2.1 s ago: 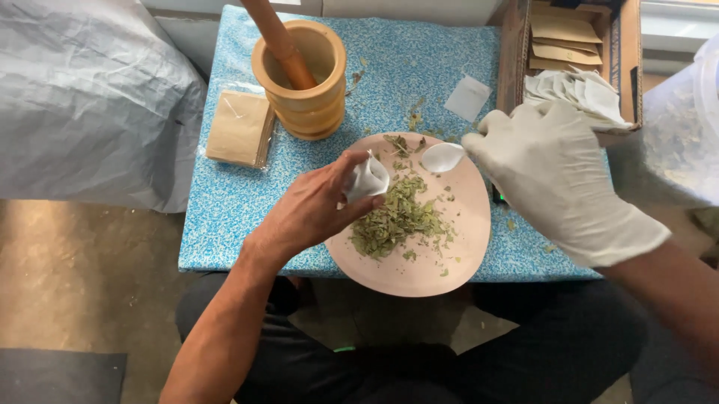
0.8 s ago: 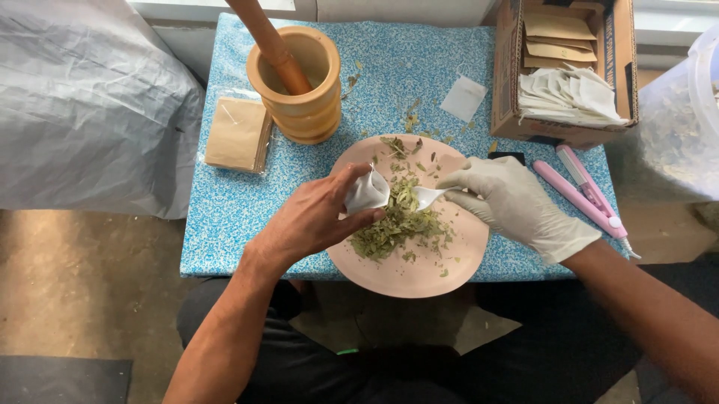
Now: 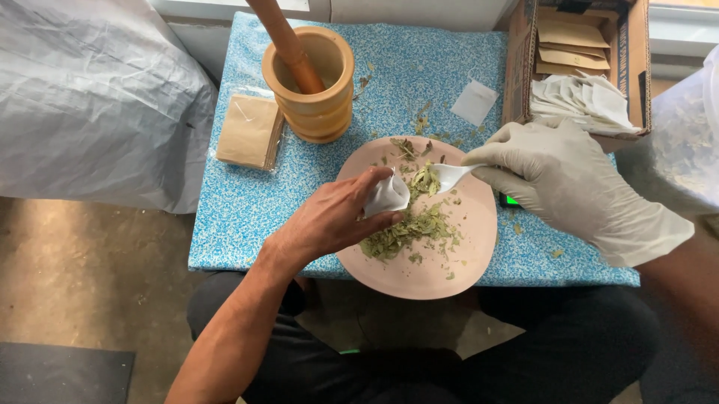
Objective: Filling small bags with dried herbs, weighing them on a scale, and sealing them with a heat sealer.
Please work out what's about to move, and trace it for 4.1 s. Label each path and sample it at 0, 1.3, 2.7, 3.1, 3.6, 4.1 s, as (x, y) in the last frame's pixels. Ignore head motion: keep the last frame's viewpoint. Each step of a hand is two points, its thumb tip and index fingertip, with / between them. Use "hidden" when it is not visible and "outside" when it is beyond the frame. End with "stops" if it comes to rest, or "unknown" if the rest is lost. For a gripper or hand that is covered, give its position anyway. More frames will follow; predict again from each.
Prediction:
white tea bag: (388, 195) (395, 199) (392, 200) (392, 199) (384, 181) (380, 176)
white plastic spoon: (454, 174) (435, 178) (418, 180) (417, 173) (452, 183) (440, 245)
left hand: (400, 218)/(390, 176) (408, 222)/(398, 184) (406, 224)/(397, 182) (407, 222)/(395, 181) (398, 203)/(383, 160) (397, 201)/(379, 158)
right hand: (477, 179)/(460, 164) (464, 153)/(468, 172) (453, 151)/(458, 177) (479, 139)/(469, 174) (512, 156)/(487, 167) (455, 243)/(451, 236)

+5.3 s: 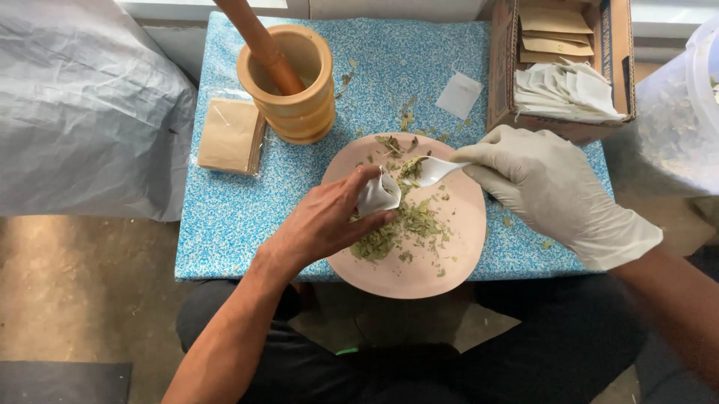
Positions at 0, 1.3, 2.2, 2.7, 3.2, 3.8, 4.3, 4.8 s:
white tea bag: (380, 193) (380, 163) (391, 162) (405, 169) (396, 150) (403, 150) (400, 159) (394, 166)
white plastic spoon: (442, 168) (421, 134) (430, 211) stops
left hand: (393, 218)/(379, 177) (377, 182)/(371, 149) (377, 185)/(373, 140) (385, 189)/(386, 145) (372, 164)/(380, 141) (376, 161)/(380, 144) (387, 163)/(390, 154) (384, 167)/(386, 160)
right hand: (466, 174)/(446, 155) (468, 117)/(451, 113) (450, 223)/(441, 208) (424, 202)/(432, 167) (411, 145)/(403, 137) (420, 155)/(423, 142) (409, 157)/(409, 144) (399, 172)/(398, 145)

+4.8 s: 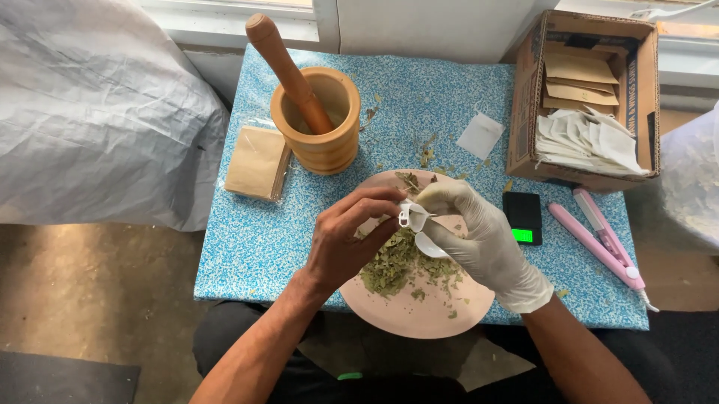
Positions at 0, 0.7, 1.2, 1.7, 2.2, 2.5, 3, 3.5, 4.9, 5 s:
white tea bag: (412, 215) (415, 214) (419, 207) (409, 201) (415, 207) (509, 200) (522, 202) (535, 202) (520, 202) (520, 201)
left hand: (402, 215)/(405, 210) (400, 218)/(398, 212) (409, 219)/(411, 203) (393, 210)/(386, 205) (398, 213)/(398, 205) (374, 191)/(369, 162) (365, 184)/(359, 157) (372, 190)/(375, 176) (380, 196)/(393, 188) (380, 197)/(393, 189)
right hand: (416, 218)/(417, 194) (415, 215)/(423, 204) (428, 214)/(431, 206) (420, 227)/(441, 189) (423, 224)/(422, 212) (530, 203)/(523, 189) (546, 195)/(535, 183) (652, 161)/(632, 145) (530, 204)/(543, 191) (530, 209)/(541, 195)

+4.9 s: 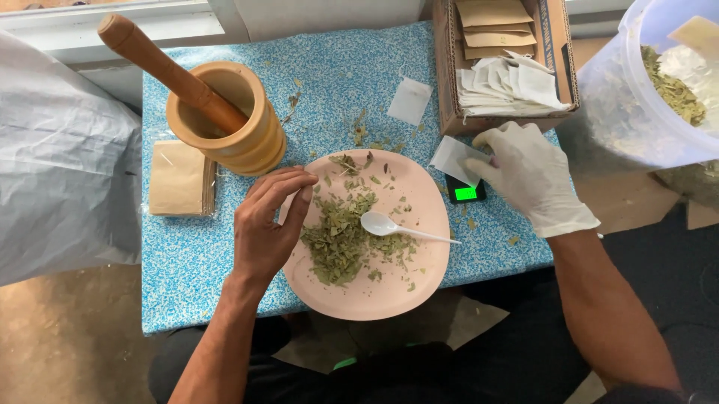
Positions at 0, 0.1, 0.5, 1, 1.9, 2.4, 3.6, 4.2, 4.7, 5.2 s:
white tea bag: (458, 160) (459, 160) (453, 158) (410, 177) (332, 196) (342, 199) (354, 203) (348, 210) (320, 201) (330, 194)
white plastic spoon: (398, 229) (398, 229) (398, 229) (398, 229) (395, 226) (416, 178) (389, 201) (386, 206) (396, 202) (383, 237)
left hand: (305, 187)/(315, 176) (306, 188)/(316, 178) (306, 189)/(316, 179) (354, 220)/(351, 186) (323, 204)/(324, 169) (331, 213)/(333, 177) (327, 208)/(338, 187) (330, 206)/(335, 187) (302, 211)/(297, 197) (317, 208)/(302, 203)
right hand: (467, 161)/(479, 145) (469, 166)/(478, 149) (467, 167)/(471, 158) (412, 183)/(411, 169) (409, 237)/(410, 211) (437, 184)/(429, 169) (394, 200)/(380, 189) (399, 205)/(385, 194) (416, 203)/(402, 194) (386, 224)/(378, 186)

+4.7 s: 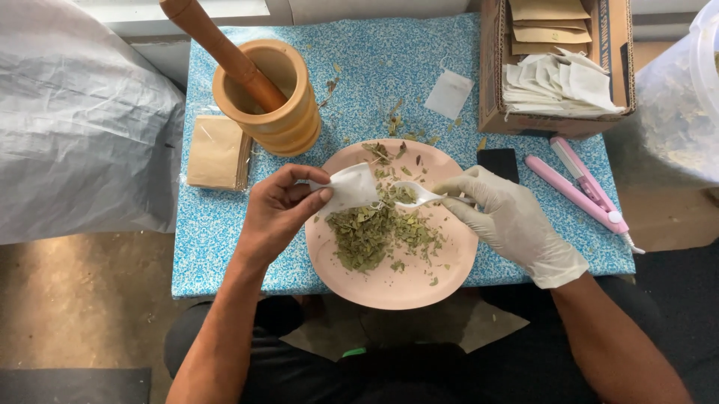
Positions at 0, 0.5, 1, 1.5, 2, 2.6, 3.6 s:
white tea bag: (352, 187) (363, 181) (434, 170) (482, 164) (495, 167) (495, 167) (491, 152)
white plastic spoon: (427, 196) (409, 230) stops
left hand: (333, 195)/(330, 181) (348, 193)/(334, 188) (380, 210)/(379, 197) (313, 175)/(311, 163) (308, 172)/(309, 162) (316, 170)/(319, 157) (313, 173)/(314, 162)
right hand: (448, 199)/(434, 188) (416, 217)/(411, 177) (435, 184)/(436, 174) (482, 176)/(500, 156) (630, 73)/(615, 71) (544, 142)/(543, 130) (500, 162)/(510, 156)

